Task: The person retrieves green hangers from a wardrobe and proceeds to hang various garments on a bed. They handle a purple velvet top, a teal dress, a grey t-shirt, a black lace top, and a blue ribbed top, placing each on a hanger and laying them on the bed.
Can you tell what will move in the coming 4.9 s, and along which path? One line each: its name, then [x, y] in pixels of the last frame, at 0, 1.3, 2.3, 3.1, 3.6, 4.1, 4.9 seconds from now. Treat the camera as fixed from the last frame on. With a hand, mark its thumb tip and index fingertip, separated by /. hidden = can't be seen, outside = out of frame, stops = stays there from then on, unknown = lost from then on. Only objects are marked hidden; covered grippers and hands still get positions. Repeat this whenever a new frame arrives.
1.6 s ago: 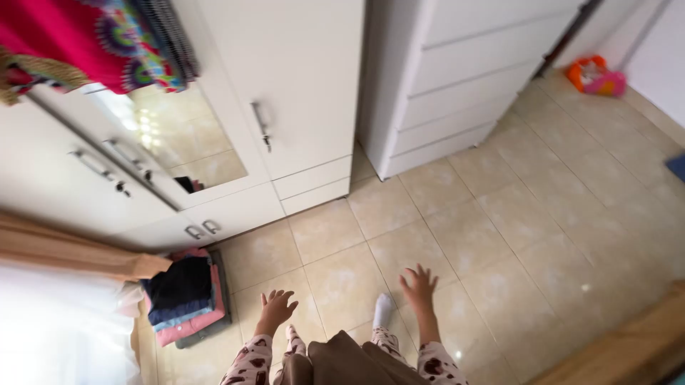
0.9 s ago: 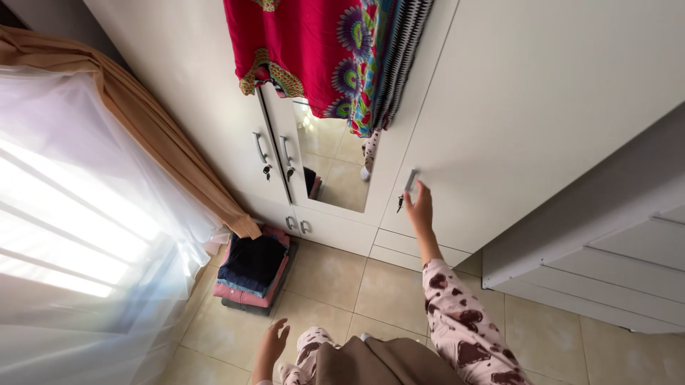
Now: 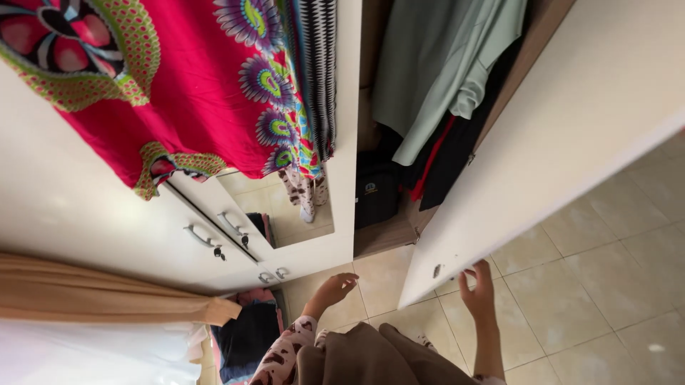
white wardrobe door: [551, 155] outside stops
bunch of green hangers: hidden outside outside outside outside [496, 50] [401, 338]
left hand: [355, 283]/[358, 277] [413, 148]/[418, 144] [433, 116]/[440, 112] [429, 102]/[437, 96] [424, 110]/[431, 104] [407, 168]/[416, 159] [410, 336]/[410, 343]
right hand: [461, 272]/[466, 256] [461, 148]/[466, 140] outside outside outside [486, 135]/[520, 107] [372, 381]/[395, 370]

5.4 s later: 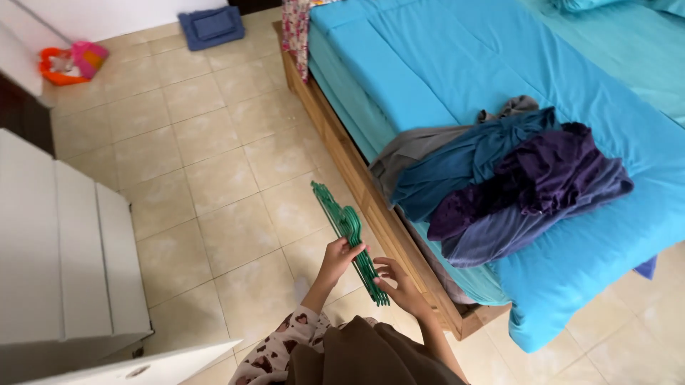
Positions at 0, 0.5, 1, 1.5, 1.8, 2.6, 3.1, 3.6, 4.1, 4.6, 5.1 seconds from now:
bunch of green hangers: [350, 241] [356, 184] [383, 121] [388, 85] [409, 67] [377, 53] [383, 39] stops
purple velvet top: [530, 176] [530, 176] [530, 176] [530, 176] [530, 176] [530, 176] [530, 176] [533, 132] [457, 143] [456, 123] [462, 146]
left hand: [361, 245]/[361, 243] [363, 201]/[366, 198] [382, 144]/[384, 137] [397, 95]/[399, 94] [412, 81]/[415, 80] [384, 72]/[386, 63] [394, 62]/[400, 44] [420, 111]/[436, 88] [415, 87]/[416, 84] [415, 68]/[423, 66] [430, 77]/[438, 85]
right hand: [372, 283]/[373, 261] [356, 220]/[358, 208] [371, 158]/[373, 151] [383, 119]/[386, 117] [394, 103]/[401, 95] [411, 116]/[418, 116] [467, 151]/[480, 154] [459, 106]/[471, 101] [461, 143]/[475, 138] [428, 119]/[434, 109] [446, 103]/[453, 94]

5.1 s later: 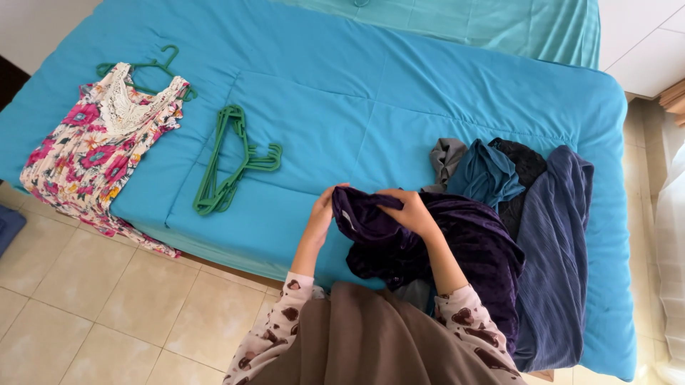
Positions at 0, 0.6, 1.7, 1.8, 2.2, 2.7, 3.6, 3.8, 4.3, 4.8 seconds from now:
single green hanger: hidden hidden hidden hidden hidden hidden hidden hidden [206, 171] [149, 167]
purple velvet top: [433, 241] [432, 245] [245, 359] [253, 360] [333, 224] [339, 213] [354, 214] [347, 205] stops
left hand: [338, 193]/[347, 185] [363, 254]/[357, 232] [114, 380]/[128, 354] [93, 384]/[122, 353] [247, 138]/[244, 131] [326, 186]/[320, 165] [313, 132]/[310, 135] [287, 134]/[286, 128] [231, 165]/[226, 164] [187, 175]/[183, 172]
right hand: [380, 208]/[377, 191] [472, 216]/[479, 206] [357, 328]/[359, 318] [377, 347]/[371, 331] [443, 169]/[443, 161] [366, 183]/[379, 166] [417, 154]/[426, 160] [396, 157]/[417, 149] [373, 172]/[385, 160] [334, 200]/[337, 190]

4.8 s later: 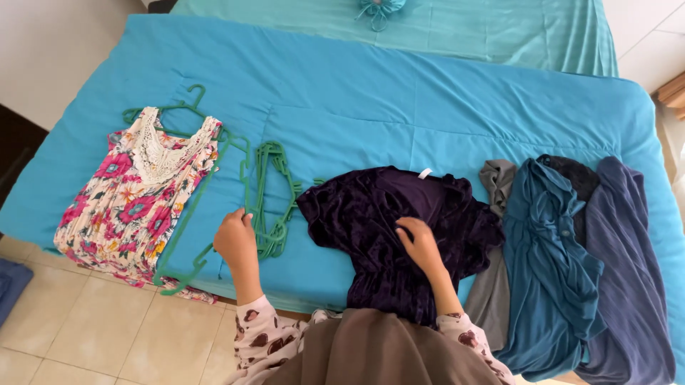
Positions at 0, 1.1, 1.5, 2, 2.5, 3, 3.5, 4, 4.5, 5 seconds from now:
single green hanger: [209, 212] [454, 213] [439, 203] [432, 209] [423, 212] [407, 207] [411, 210] [412, 211] [416, 213] [416, 221]
purple velvet top: [398, 235] [399, 237] [406, 241] [400, 241] [401, 252] [397, 253] [399, 254] [402, 251] [401, 256] [401, 262]
left hand: [248, 217]/[242, 214] [390, 169]/[375, 164] [397, 185]/[393, 180] [392, 192]/[390, 181] [383, 214]/[372, 208] [371, 207]/[362, 201] [368, 208]/[359, 202] [368, 215]/[359, 209] [375, 215]/[365, 209] [377, 222]/[367, 215]
right hand: [400, 232]/[401, 221] [486, 232]/[478, 239] [459, 210]/[457, 220] [462, 220]/[457, 229] [495, 202]/[480, 204] [452, 205]/[456, 204] [488, 199]/[488, 201] [497, 202]/[494, 204] [466, 221]/[474, 202] [454, 233]/[455, 226]

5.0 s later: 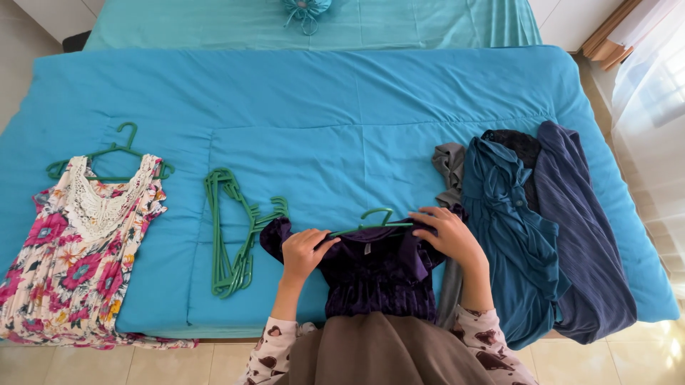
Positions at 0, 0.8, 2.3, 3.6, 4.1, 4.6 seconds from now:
single green hanger: [377, 228] [383, 235] [281, 374] [62, 328] [64, 109] [172, 161]
purple velvet top: [375, 267] [378, 272] outside outside [68, 237] [155, 244]
left hand: [338, 239]/[327, 233] [341, 245]/[329, 238] outside outside [38, 345]/[31, 338] [87, 312]/[79, 321]
right hand: [416, 231]/[416, 223] [415, 241]/[418, 229] outside/[329, 384] [14, 377]/[13, 364] [39, 142]/[43, 128] [156, 166]/[166, 159]

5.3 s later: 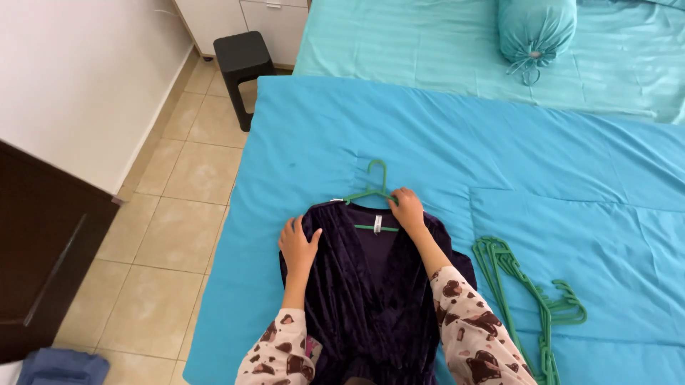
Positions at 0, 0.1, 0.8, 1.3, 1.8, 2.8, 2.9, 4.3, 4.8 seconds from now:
single green hanger: [376, 203] [379, 196] [381, 190] stops
purple velvet top: [369, 289] [371, 284] [365, 252] stops
left hand: [319, 229]/[299, 217] [317, 232]/[297, 219] [352, 288]/[345, 266] [455, 349]/[449, 328] outside outside outside outside outside
right hand: [389, 200]/[393, 195] [392, 192]/[397, 189] [508, 311]/[536, 311] [510, 361]/[519, 345] outside outside outside outside outside

